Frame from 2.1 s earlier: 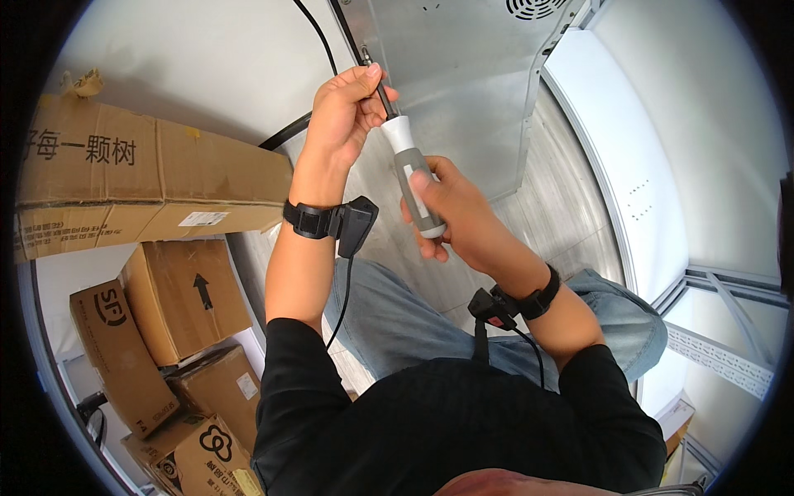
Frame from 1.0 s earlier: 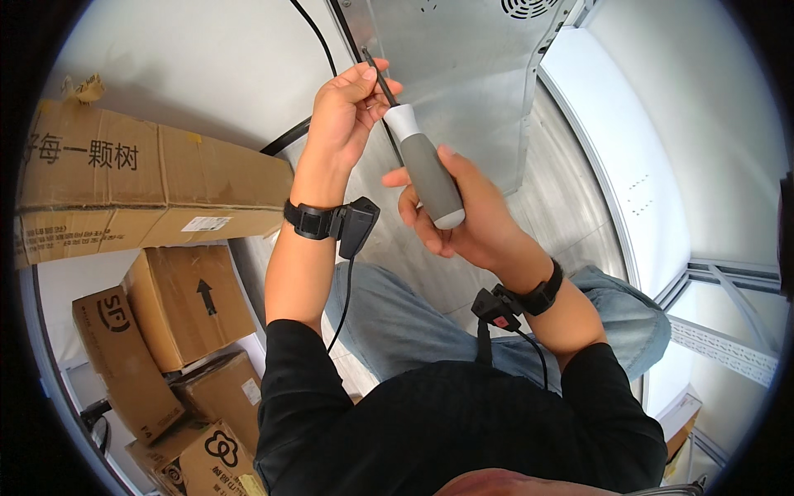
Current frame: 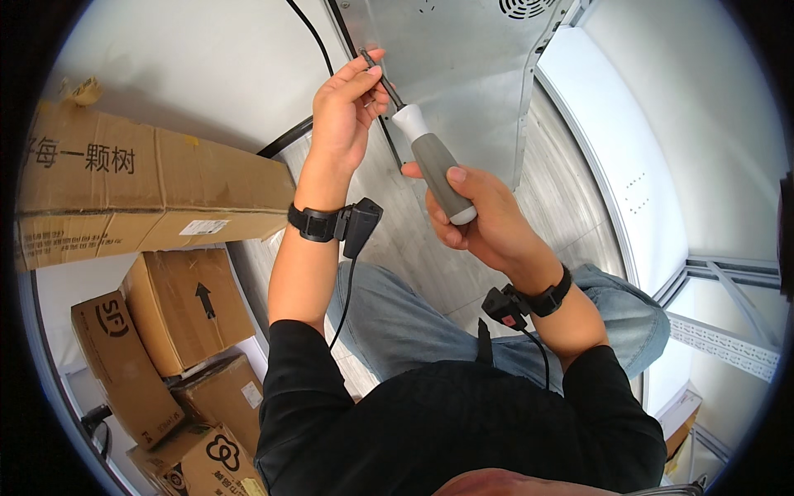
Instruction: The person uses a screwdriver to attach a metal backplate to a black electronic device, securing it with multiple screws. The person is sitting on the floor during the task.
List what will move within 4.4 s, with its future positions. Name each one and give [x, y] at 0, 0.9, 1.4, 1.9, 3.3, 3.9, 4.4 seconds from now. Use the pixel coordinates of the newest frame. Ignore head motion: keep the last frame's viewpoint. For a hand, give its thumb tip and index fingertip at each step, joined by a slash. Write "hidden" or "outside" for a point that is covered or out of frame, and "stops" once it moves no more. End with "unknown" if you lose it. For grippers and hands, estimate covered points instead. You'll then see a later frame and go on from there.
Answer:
grey and white screwdriver: [417, 133] [622, 146] [669, 195] [646, 206] [570, 148] [436, 164] [410, 160]
small metal screw: hidden hidden [653, 168] [637, 166] [525, 135] [394, 101] [373, 87]
left hand: [374, 68]/[383, 54] [548, 112]/[549, 104] [620, 173]/[617, 169] [625, 169]/[622, 160] [497, 127]/[504, 131] [379, 100]/[392, 100] [364, 91]/[376, 91]
right hand: [450, 165]/[411, 174] [640, 167]/[631, 158] [673, 205]/[669, 204] [650, 215]/[645, 214] [597, 161]/[593, 147] [451, 190]/[452, 178] [422, 184]/[424, 176]

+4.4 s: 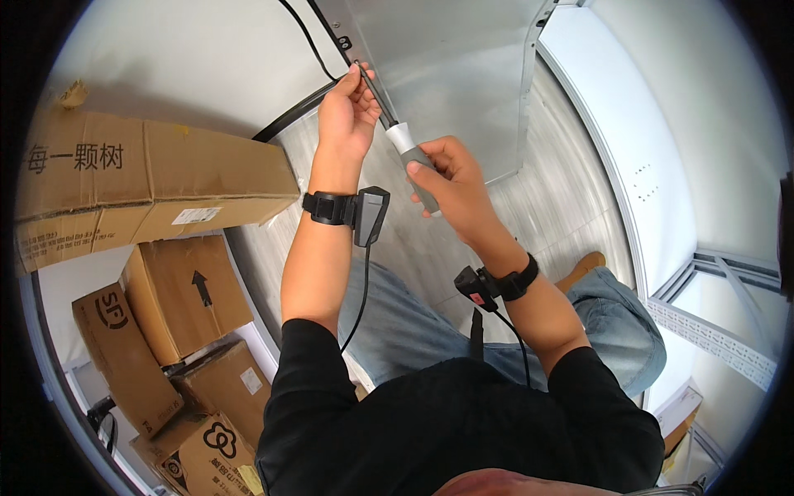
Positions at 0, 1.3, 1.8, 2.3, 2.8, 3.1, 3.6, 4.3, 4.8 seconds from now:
grey and white screwdriver: [401, 139] [399, 139] [401, 137] [400, 137] [405, 134] [400, 136] [408, 129] [437, 138] [655, 149]
left hand: [351, 68]/[364, 68] [364, 79]/[383, 77] [365, 78]/[382, 80] [370, 80]/[385, 84] [379, 73]/[383, 80] [376, 74]/[379, 80] [377, 76]/[376, 62] [387, 83]/[385, 69] [595, 111]/[595, 110]
right hand: [411, 165]/[415, 156] [422, 161]/[399, 177] [428, 154]/[404, 180] [419, 165]/[421, 172] [443, 153]/[414, 166] [416, 168]/[409, 165] [430, 153]/[417, 164] [474, 160]/[450, 167] [672, 163]/[667, 163]

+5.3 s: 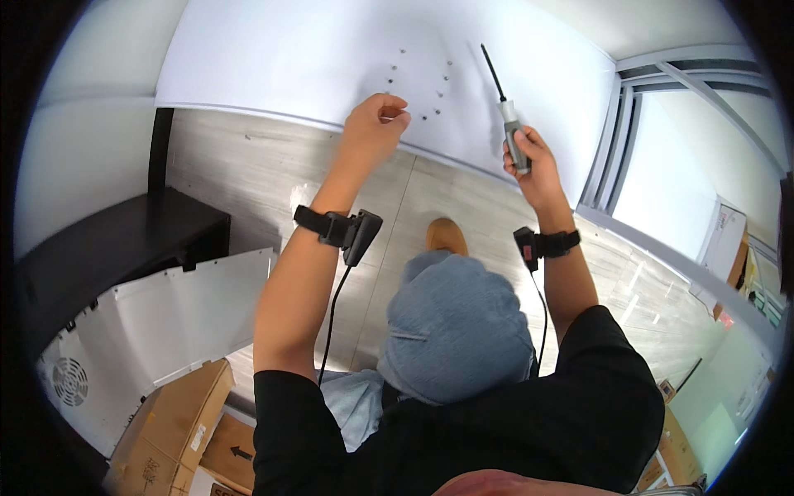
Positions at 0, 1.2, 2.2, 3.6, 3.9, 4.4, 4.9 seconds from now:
grey and white screwdriver: [507, 112] [371, 133] [227, 204] [174, 281] stops
small metal screw: [449, 63] [279, 140] [181, 253] [119, 274] [118, 273] [118, 273] [115, 302]
left hand: [405, 117]/[401, 106] [279, 145]/[293, 139] [186, 240]/[196, 234] [126, 256]/[129, 246] stops
right hand: [518, 131]/[512, 131] [402, 139]/[388, 127] [248, 198]/[236, 182] [186, 322]/[184, 295] [186, 321]/[185, 296] [179, 323]/[179, 299] [179, 314]/[185, 288]

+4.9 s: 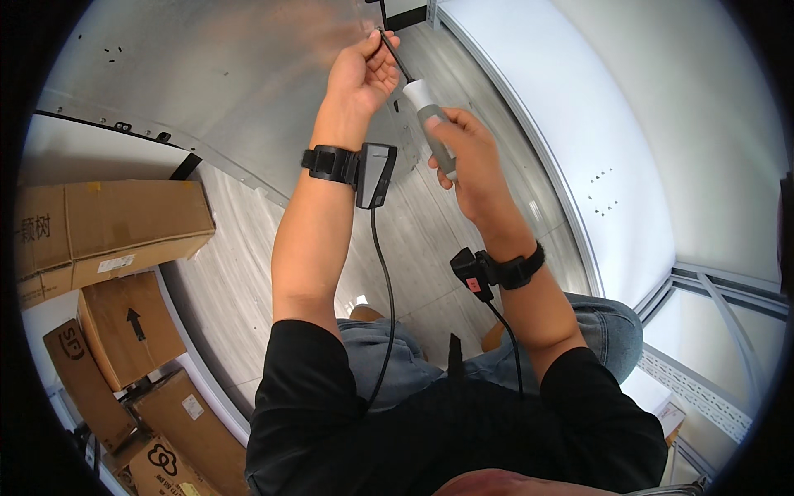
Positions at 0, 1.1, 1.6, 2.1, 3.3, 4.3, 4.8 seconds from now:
grey and white screwdriver: [422, 99] [416, 102] [420, 101] [416, 101] [422, 96] [444, 99] [574, 170]
left hand: [375, 34]/[386, 34] [375, 36]/[386, 34] [375, 36]/[387, 34] [374, 36]/[387, 34] [376, 35]/[388, 33] [374, 43]/[388, 41] [495, 84]/[501, 84]
right hand: [429, 124]/[433, 120] [434, 117]/[422, 133] [443, 114]/[418, 135] [437, 113]/[419, 131] [453, 109]/[426, 126] [470, 109]/[461, 129] [702, 126]/[695, 133]

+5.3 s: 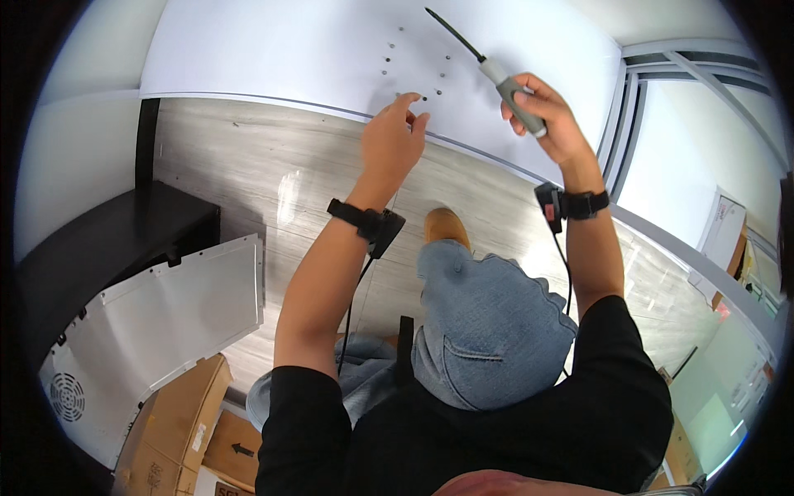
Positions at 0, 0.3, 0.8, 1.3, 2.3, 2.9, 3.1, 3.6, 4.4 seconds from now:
grey and white screwdriver: [495, 73] [499, 104] [436, 133] [311, 210] [279, 257] [274, 252] [274, 252] [278, 248] [279, 241]
small metal screw: [424, 98] [429, 94] [331, 126] [241, 263] [271, 270] [251, 246] [248, 239] [242, 231] [232, 232]
left hand: [423, 118]/[416, 102] [424, 108]/[421, 98] [332, 130]/[343, 128] [258, 242]/[261, 235] [283, 258]/[287, 251] [258, 239]/[258, 234] [252, 233]/[251, 228] [248, 222]/[245, 225] [245, 221]/[244, 220]
right hand: [516, 92]/[506, 90] [518, 126]/[510, 121] [466, 150]/[452, 130] [339, 209]/[323, 197] [288, 251]/[292, 237] [283, 256]/[290, 249] [285, 261]/[290, 252] [288, 261]/[289, 247] [287, 256]/[289, 242]

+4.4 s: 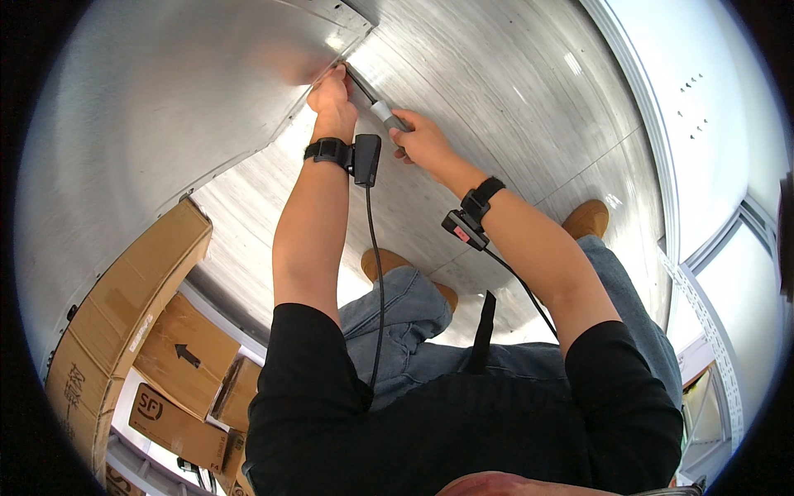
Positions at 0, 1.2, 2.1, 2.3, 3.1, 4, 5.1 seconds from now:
right hand: [391, 132]/[394, 118] [392, 124]/[400, 123] [400, 121]/[403, 129] [397, 123]/[400, 131] [405, 121]/[402, 136] [404, 121]/[402, 136] [400, 122]/[408, 132]

